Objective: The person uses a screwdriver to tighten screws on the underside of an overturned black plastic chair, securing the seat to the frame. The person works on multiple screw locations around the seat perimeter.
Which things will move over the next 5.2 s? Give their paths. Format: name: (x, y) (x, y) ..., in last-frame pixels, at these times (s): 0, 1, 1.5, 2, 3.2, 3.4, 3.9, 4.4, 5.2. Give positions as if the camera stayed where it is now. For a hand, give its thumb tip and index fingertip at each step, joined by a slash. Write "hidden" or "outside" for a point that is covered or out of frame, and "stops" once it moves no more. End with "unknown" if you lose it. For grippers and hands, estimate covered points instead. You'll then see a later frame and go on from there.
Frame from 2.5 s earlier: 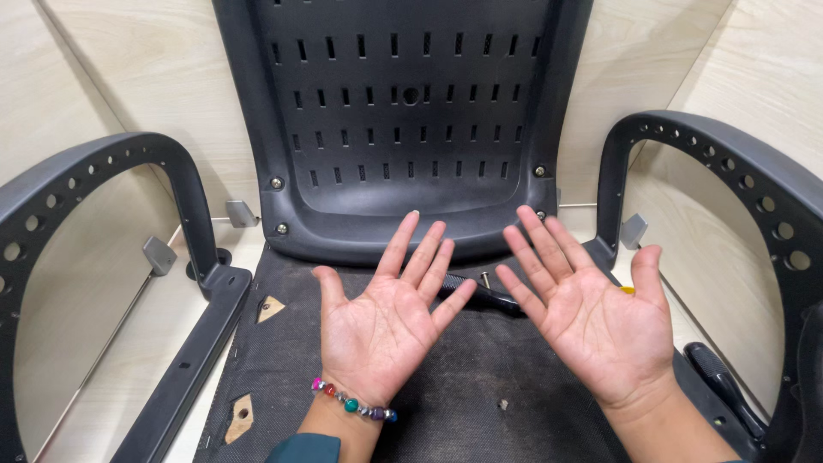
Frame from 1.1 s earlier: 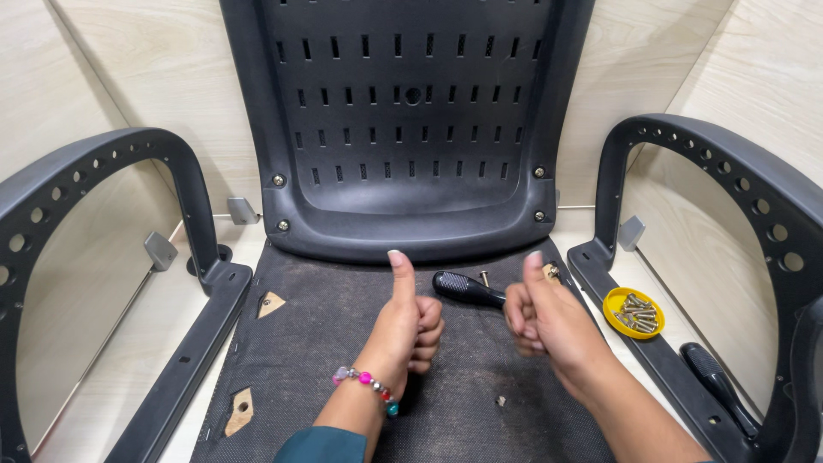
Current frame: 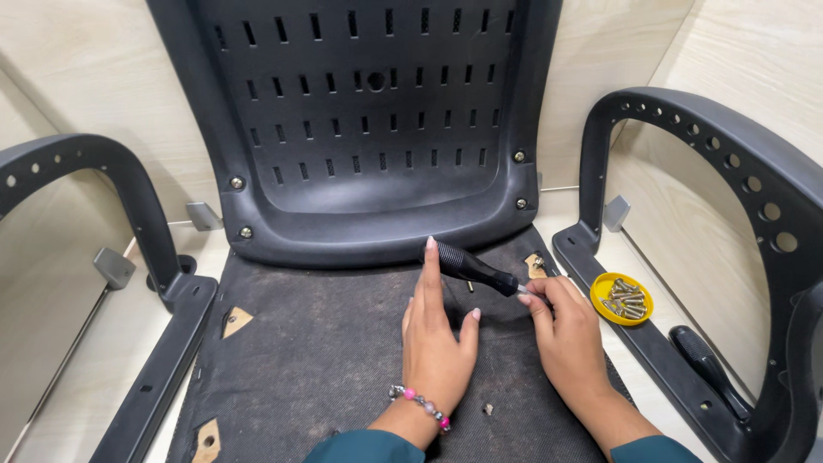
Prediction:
black-handled screwdriver: (491, 277) (619, 198) (614, 178) (603, 194) (573, 173) (580, 171) (584, 175) (589, 171) (586, 167)
left hand: (475, 310)/(425, 234) (544, 259)/(550, 256) (544, 257)/(547, 252) (546, 260)/(544, 253) (546, 255)/(543, 253) stops
right hand: (527, 295)/(532, 291) (589, 240)/(593, 230) (573, 221)/(581, 216) (566, 226)/(574, 219) (554, 227)/(556, 213) (543, 229)/(557, 216) (553, 229)/(557, 226) (549, 227)/(556, 224) (544, 231)/(553, 223)

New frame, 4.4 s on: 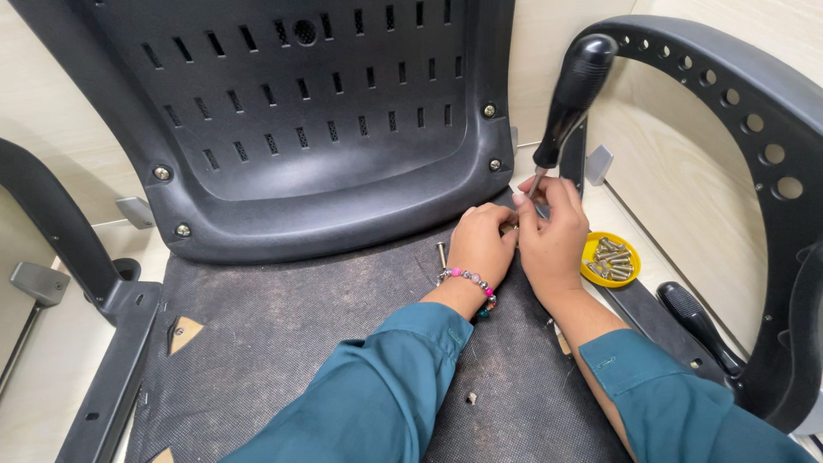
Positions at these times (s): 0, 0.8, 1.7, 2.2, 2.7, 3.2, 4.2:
black-handled screwdriver: (559, 126) (556, 121) (525, 138) (556, 122) (500, 144) (521, 131) (528, 137)

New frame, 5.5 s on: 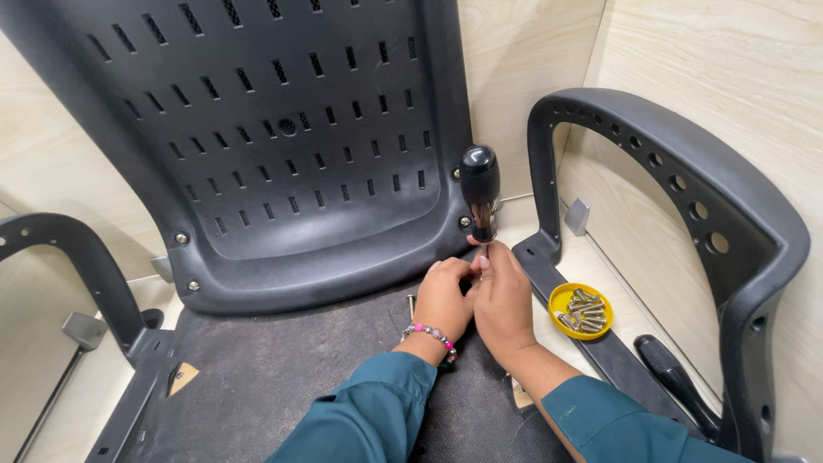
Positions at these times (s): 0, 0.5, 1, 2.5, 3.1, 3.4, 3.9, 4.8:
black-handled screwdriver: (481, 208) (538, 229) (518, 219) (494, 206) (510, 216) (489, 207) (461, 201) (532, 224)
right hand: (489, 263)/(476, 239) (501, 265)/(501, 260) (494, 265)/(493, 260) (484, 255)/(484, 248) (489, 260)/(486, 253) (484, 258)/(478, 249) (506, 262)/(492, 244) (500, 252)/(496, 251)

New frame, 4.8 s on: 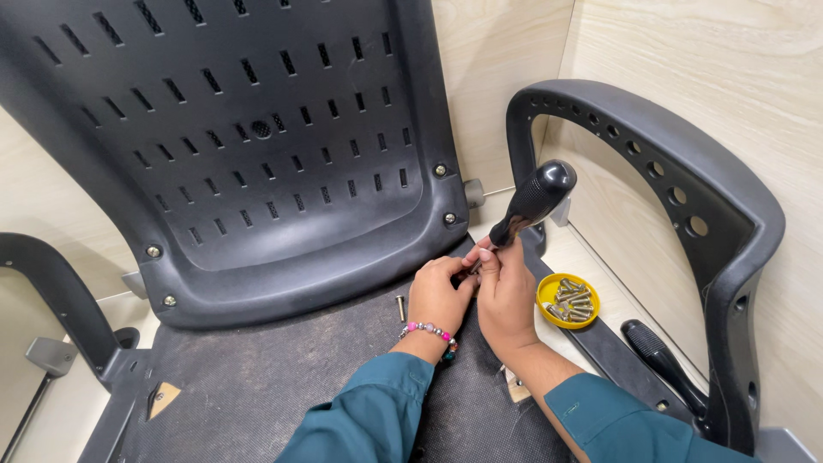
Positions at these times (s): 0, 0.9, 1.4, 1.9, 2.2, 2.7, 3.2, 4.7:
black-handled screwdriver: (517, 219) (487, 200) (472, 187) (466, 185) (464, 190) (446, 197) (497, 194) (458, 331)
left hand: (478, 277)/(469, 269) (475, 276)/(468, 266) (474, 279)/(469, 267) (473, 273)/(467, 266) (472, 280)/(467, 268) (469, 280)/(463, 270) (473, 280)/(468, 269) (461, 277)/(459, 267)
right hand: (486, 248)/(482, 247) (476, 243)/(475, 242) (475, 240)/(467, 230) (466, 241)/(466, 235) (471, 242)/(462, 238) (463, 244)/(461, 239) (483, 243)/(479, 231) (468, 286)/(456, 271)

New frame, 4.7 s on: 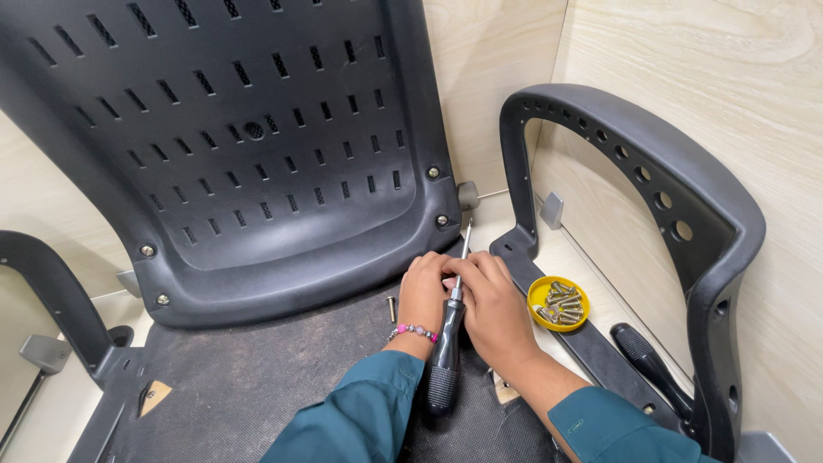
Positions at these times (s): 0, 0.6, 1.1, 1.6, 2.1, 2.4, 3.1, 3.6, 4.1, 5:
black-handled screwdriver: (450, 328) (453, 327) (454, 329) (467, 317) (521, 298) (526, 275) (507, 203) (463, 191) (457, 208) (450, 207)
right hand: (461, 284)/(449, 269) (461, 286)/(459, 271) (456, 285)/(457, 267) (479, 274)/(471, 238) (464, 268)/(465, 270) (471, 262)/(471, 268) (467, 250)/(472, 252) (451, 246)/(458, 235) (459, 253)/(464, 231) (461, 252)/(454, 249)

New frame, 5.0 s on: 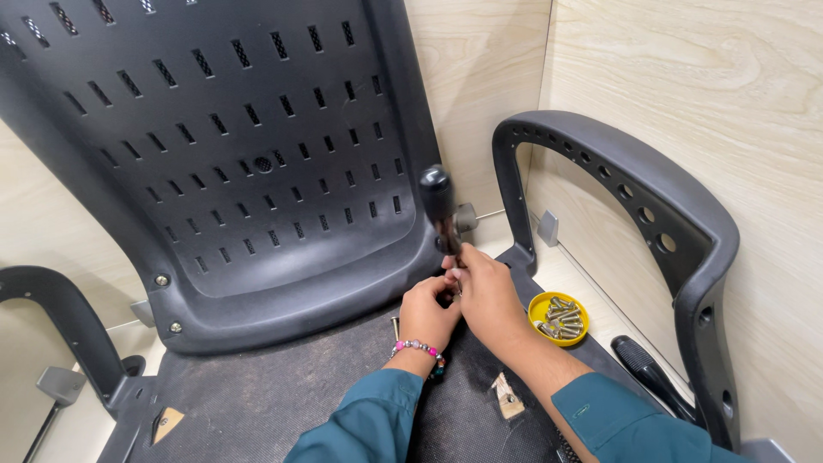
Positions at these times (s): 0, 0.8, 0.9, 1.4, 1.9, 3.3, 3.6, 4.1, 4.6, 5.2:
black-handled screwdriver: (445, 228) (468, 214) (466, 217) (460, 216) (492, 223) (462, 328) (459, 333) (456, 337) (456, 329) (458, 329)
left hand: (463, 297)/(455, 287) (465, 301)/(460, 287) (463, 299)/(461, 286) (465, 300)/(457, 289) (468, 298)/(457, 290) (469, 292)/(456, 291) (464, 295)/(470, 269) (461, 294)/(456, 281) (462, 294)/(465, 282) (462, 291)/(455, 290)
right hand: (458, 270)/(451, 267) (463, 261)/(456, 246) (464, 264)/(457, 249) (456, 255)/(465, 254) (473, 259)/(476, 257) (473, 299)/(471, 289) (466, 302)/(463, 290) (457, 301)/(457, 294) (472, 303)/(458, 275) (458, 293)/(460, 282)

